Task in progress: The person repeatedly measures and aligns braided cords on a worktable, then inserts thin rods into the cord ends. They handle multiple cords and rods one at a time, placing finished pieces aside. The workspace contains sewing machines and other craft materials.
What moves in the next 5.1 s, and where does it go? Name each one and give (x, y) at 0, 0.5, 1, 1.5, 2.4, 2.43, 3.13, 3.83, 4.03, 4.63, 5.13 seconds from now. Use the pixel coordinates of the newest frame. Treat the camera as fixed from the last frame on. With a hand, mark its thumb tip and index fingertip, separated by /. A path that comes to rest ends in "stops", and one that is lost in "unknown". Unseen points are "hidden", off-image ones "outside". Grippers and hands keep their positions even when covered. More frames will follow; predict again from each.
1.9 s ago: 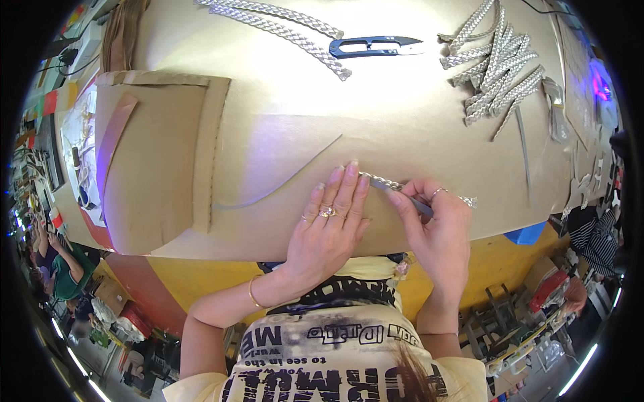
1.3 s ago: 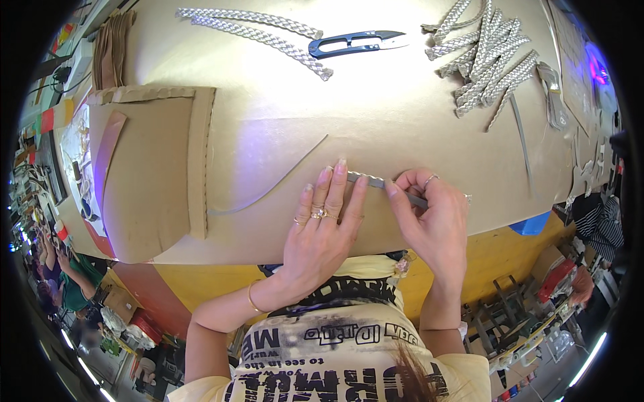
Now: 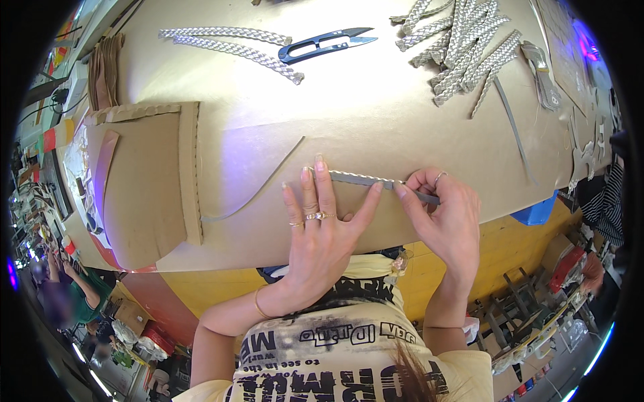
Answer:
silver braided cord: (376, 179) (372, 177) (374, 178) (375, 177) (372, 185) (372, 185) (369, 181) (368, 173) (371, 171) (375, 181) (231, 60)
thin gray strip: (374, 183) (372, 180) (374, 182) (375, 181) (372, 189) (372, 189) (368, 185) (365, 177) (371, 176) (375, 182) (229, 63)
left hand: (339, 213)/(372, 181) (340, 221)/(363, 182) (357, 223)/(374, 182) (362, 215)/(390, 181) (377, 222)/(402, 188) (376, 222)/(403, 188) (371, 217)/(404, 182) (367, 219)/(372, 176) (349, 222)/(326, 170) (335, 233)/(334, 216) (308, 208)/(299, 191)
right hand: (402, 189)/(413, 191) (391, 186)/(406, 194) (417, 186)/(423, 193) (415, 183)/(423, 191) (431, 189)/(439, 191) (433, 190)/(442, 191) (438, 183)/(452, 182) (404, 212)/(427, 180) (417, 206)/(437, 178) (407, 193)/(418, 186) (296, 105)/(298, 76)

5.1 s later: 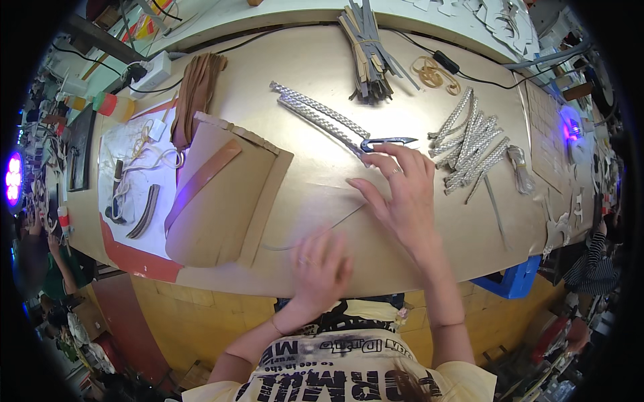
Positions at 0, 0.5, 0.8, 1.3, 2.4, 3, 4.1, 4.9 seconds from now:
silver braided cord: (320, 127) (320, 127) (320, 127) (320, 127) (320, 127) (319, 145) stops
thin gray strip: (330, 227) (390, 251) (415, 259) (439, 253) (463, 244) (428, 230) (420, 224) (409, 248)
silver braided cord: hidden hidden hidden hidden (397, 237) (382, 238) stops
left hand: (344, 257)/(344, 241) (373, 258)/(378, 250) (369, 259)/(379, 251) (427, 237)/(440, 228) (368, 234)/(371, 226) (318, 164)/(331, 149) (312, 185)/(327, 159) (339, 263)/(347, 241)
right hand: (366, 179)/(375, 162) (397, 251)/(399, 234) (443, 257)/(445, 244) (444, 256)/(443, 253) (461, 241)/(461, 244) (420, 227)/(423, 228) (412, 223)/(415, 223) (395, 241)/(397, 242)

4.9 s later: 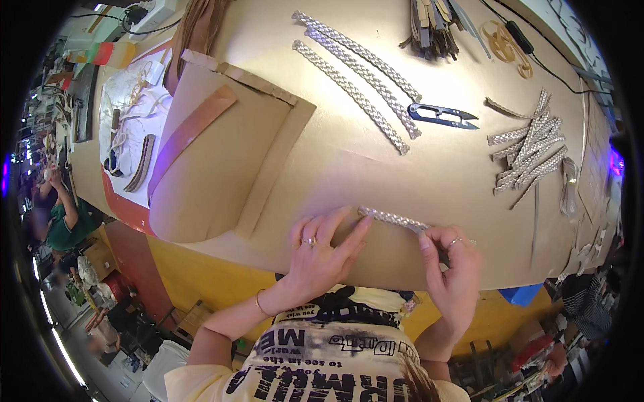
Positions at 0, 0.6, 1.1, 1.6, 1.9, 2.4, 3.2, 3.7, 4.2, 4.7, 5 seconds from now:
thin gray strip: (439, 251) (439, 236) (443, 232) (453, 235) (445, 230) (412, 219) (410, 217) (411, 218) (417, 219) (410, 219) (409, 219)
silver braided cord: (413, 224) (414, 219) (417, 218) (428, 213) (427, 212) (431, 211) stops
left hand: (353, 243)/(368, 221) (359, 239)/(375, 213) (371, 216)/(372, 201) (372, 197)/(371, 185) (359, 227)/(372, 211) (360, 229)/(371, 210) (364, 224)/(374, 199) stops
right hand: (425, 237)/(427, 238) (424, 225)/(424, 229) (429, 220)/(427, 227) (439, 223)/(440, 227) (429, 216)/(431, 220) (395, 210)/(399, 211) (392, 208)/(396, 210) (394, 210)/(397, 211) (399, 212)/(400, 215) (394, 208)/(397, 210) (392, 208)/(395, 210)

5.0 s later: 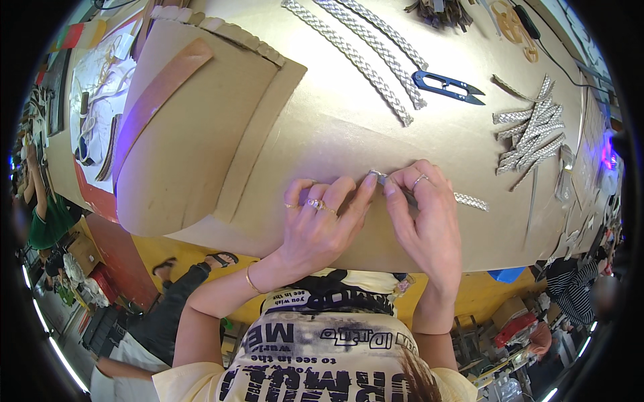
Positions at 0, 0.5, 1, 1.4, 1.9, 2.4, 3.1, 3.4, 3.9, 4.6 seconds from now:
thin gray strip: (409, 197) (425, 202) (424, 203) (424, 202) (425, 196) (424, 193) (427, 193) (425, 193) (421, 192) (419, 191)
left hand: (354, 205)/(368, 179) (352, 203)/(367, 176) (349, 202)/(363, 176) (354, 208)/(366, 180) (376, 220)/(388, 182) (374, 218)/(394, 183) (386, 223)/(413, 189) (390, 221)/(415, 189) (409, 225)/(429, 193) (414, 220)/(443, 195)
right hand: (391, 186)/(393, 187) (410, 196)/(416, 202) (410, 193)/(416, 198) (409, 191)/(415, 197) (437, 198)/(444, 203) (441, 199)/(444, 203) (456, 203)/(459, 206) (453, 200)/(455, 204) (470, 205)/(473, 209) (470, 204)/(471, 206)

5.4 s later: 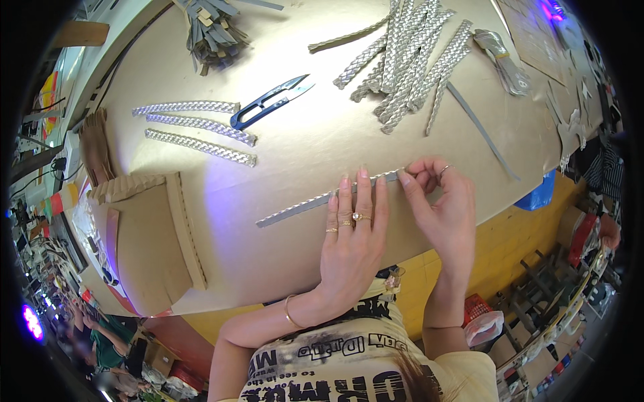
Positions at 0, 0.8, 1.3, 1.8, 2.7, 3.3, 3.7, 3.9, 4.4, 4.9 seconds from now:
thin gray strip: (336, 196) (336, 191) (319, 191) (350, 155) hidden hidden hidden hidden hidden hidden
silver braided cord: (336, 192) (340, 183) (326, 179) (356, 146) (203, 113) (225, 146) (207, 163) (188, 281) (166, 278) (160, 280)
brown leather strap: hidden (129, 270) (129, 270) (129, 270) (129, 270) (136, 265) (119, 301) (107, 290) (110, 282) (116, 286)
left hand: (367, 219)/(373, 180) (325, 244)/(289, 201) (316, 232)/(268, 197) (328, 225)/(289, 192) (321, 233)/(300, 209) (137, 257)/(130, 252) (139, 295)/(128, 296) (131, 300)/(121, 300) (137, 294)/(123, 294) (142, 299)/(126, 300)
right hand: (409, 176)/(414, 171) (424, 192)/(411, 161) (374, 181)/(365, 154) (371, 146)/(376, 134) (210, 139)/(209, 108) (289, 164)/(286, 147) (243, 208)/(234, 197) (168, 303)/(164, 293) (143, 304)/(146, 300) (139, 305)/(143, 299)

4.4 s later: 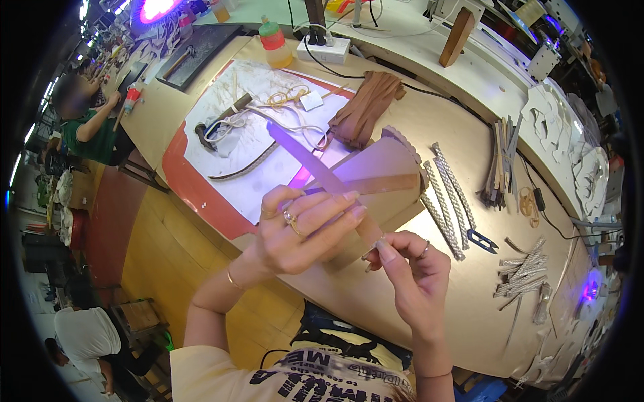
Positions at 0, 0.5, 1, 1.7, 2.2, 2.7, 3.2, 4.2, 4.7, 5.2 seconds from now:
silver braided cord: (376, 248) (359, 240) (362, 237) (358, 232) (359, 230) (362, 229) (364, 235) (436, 221) stops
brown leather strap: (324, 179) (328, 190) (324, 192) (319, 187) (315, 184) (316, 186) (323, 177) (229, 158) (267, 167) (267, 167)
left hand: (342, 224)/(350, 213) (339, 232)/(346, 220) (343, 231)/(351, 226) (340, 227)/(349, 219) (337, 218)/(347, 213) (342, 230)/(354, 214) (344, 232)/(356, 222) (172, 159)/(176, 150) (221, 171)/(195, 153) (434, 315)/(450, 307)
right hand: (381, 250)/(371, 246) (366, 242)/(357, 239) (371, 239)/(360, 238) (370, 234)/(358, 234) (370, 232)/(357, 233) (373, 232)/(360, 232) (374, 238)/(360, 235) (354, 218)/(367, 192) (491, 308)/(498, 301) (500, 308)/(504, 296)

